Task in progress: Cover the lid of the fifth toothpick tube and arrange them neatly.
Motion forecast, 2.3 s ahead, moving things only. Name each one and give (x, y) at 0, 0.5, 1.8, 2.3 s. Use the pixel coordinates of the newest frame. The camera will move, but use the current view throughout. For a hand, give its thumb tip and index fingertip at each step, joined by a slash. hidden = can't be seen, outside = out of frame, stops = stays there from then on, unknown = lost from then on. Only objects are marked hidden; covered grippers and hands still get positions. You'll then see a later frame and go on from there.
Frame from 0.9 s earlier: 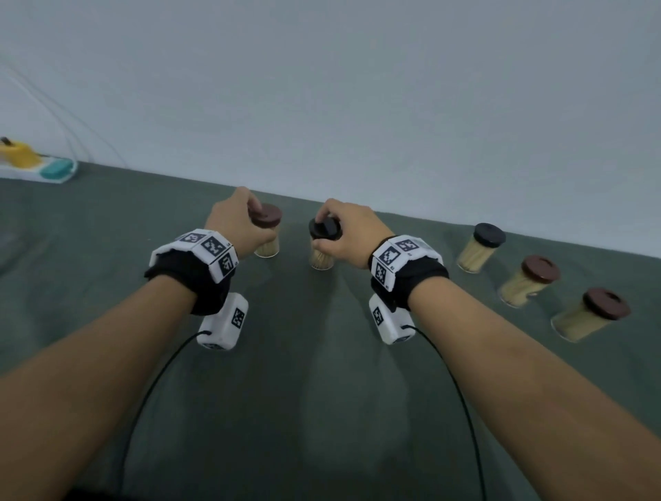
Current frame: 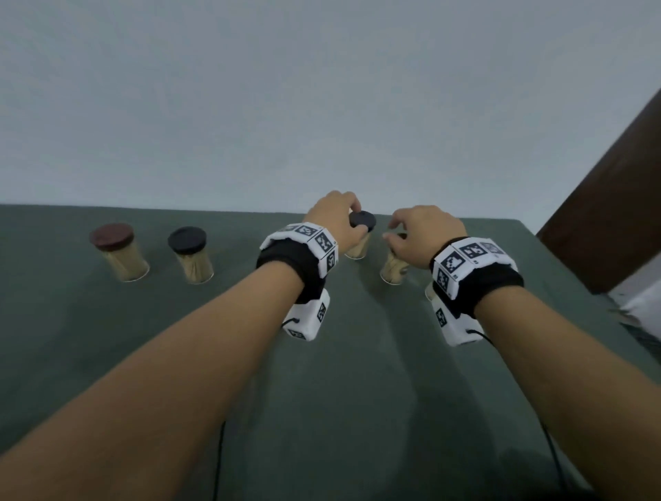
toothpick tube with black lid: (359, 236) (341, 235) (260, 258) (260, 258)
toothpick tube with brown lid: (396, 261) (378, 255) (318, 257) (318, 257)
toothpick tube with brown lid: hidden hidden (446, 306) (390, 286)
left hand: (364, 226)/(358, 210) (347, 229)/(340, 213) (228, 319)/(222, 291) (227, 317)/(223, 289)
right hand: (385, 233)/(391, 227) (372, 244)/(374, 232) (426, 268)/(434, 252) (387, 253)/(387, 236)

